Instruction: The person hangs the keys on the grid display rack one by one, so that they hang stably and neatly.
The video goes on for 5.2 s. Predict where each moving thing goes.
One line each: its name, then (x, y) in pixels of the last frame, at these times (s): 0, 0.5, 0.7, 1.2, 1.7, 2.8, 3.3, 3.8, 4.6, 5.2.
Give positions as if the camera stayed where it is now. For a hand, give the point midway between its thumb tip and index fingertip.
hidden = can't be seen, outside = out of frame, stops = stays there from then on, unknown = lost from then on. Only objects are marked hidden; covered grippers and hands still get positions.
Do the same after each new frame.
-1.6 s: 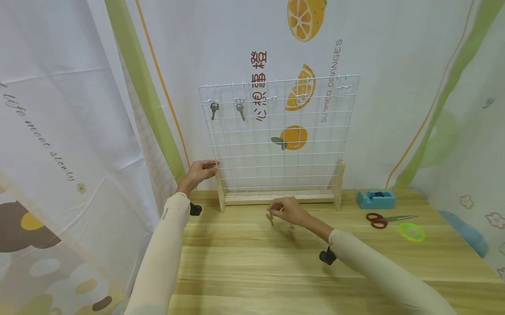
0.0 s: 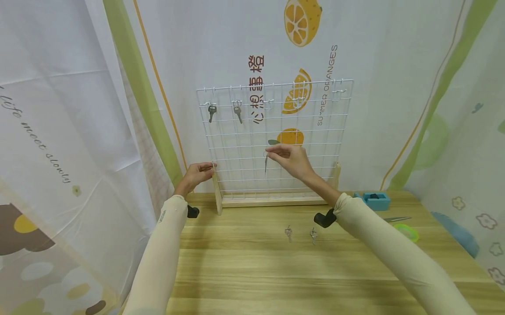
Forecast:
silver key on a ring: (266, 163) (266, 149) (267, 143) (268, 126) (269, 117) (269, 113) stops
right hand: (267, 153) (269, 137) (269, 131) (269, 116) (272, 105) (271, 102) (270, 104) (272, 108) (282, 134) (285, 154)

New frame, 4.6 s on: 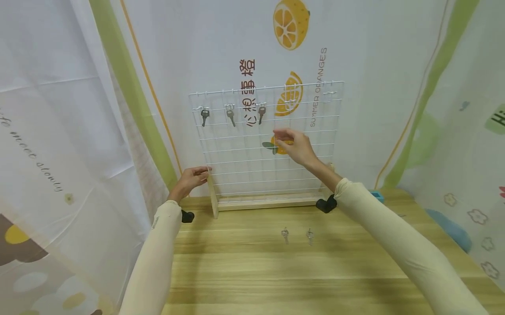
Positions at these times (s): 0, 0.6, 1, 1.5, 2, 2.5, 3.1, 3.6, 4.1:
right hand: (275, 136) (279, 155) (282, 168) (284, 178) (285, 187) (288, 197) (288, 212) (287, 222) (287, 228)

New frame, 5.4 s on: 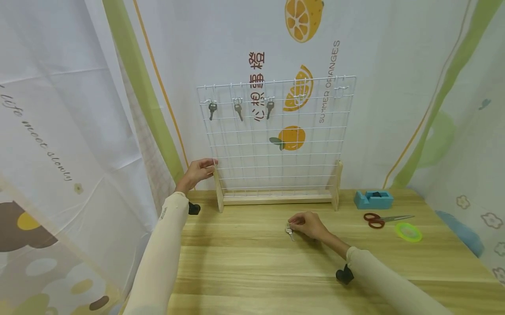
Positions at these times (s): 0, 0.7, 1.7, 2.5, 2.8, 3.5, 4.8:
silver key on a ring: (290, 231) (291, 223) (298, 196) (299, 180) (299, 172) (301, 150) (305, 110)
right hand: (291, 226) (293, 217) (298, 193) (301, 175) (302, 166) (305, 142) (309, 98)

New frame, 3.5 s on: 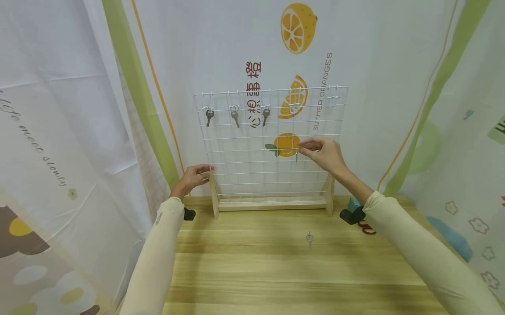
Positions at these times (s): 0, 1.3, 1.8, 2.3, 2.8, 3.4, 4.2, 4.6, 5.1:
silver key on a ring: (297, 156) (300, 117) (299, 115) (297, 115) (296, 114) stops
right hand: (300, 148) (304, 106) (302, 104) (300, 105) (299, 104) (300, 106) (302, 119) (304, 127) (309, 138)

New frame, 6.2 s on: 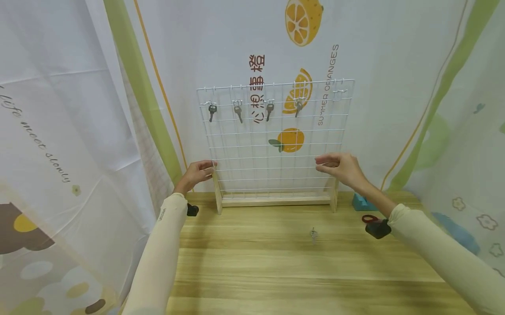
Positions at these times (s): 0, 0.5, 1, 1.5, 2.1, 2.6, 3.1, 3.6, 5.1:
right hand: (317, 165) (321, 176) (324, 185) (326, 196) (325, 210) (321, 220) (318, 229) (314, 231) (318, 220)

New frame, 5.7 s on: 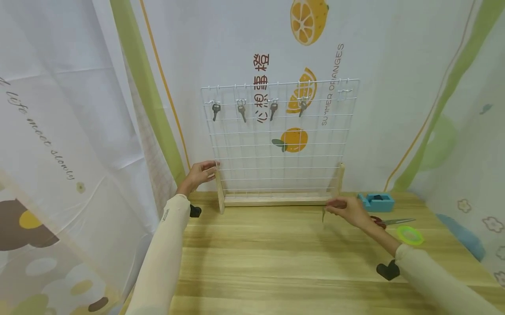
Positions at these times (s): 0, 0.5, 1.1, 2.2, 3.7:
silver key on a ring: (324, 215) (330, 195) (334, 177) (341, 149) (352, 108)
right hand: (328, 208) (334, 190) (339, 171) (345, 139) (357, 92)

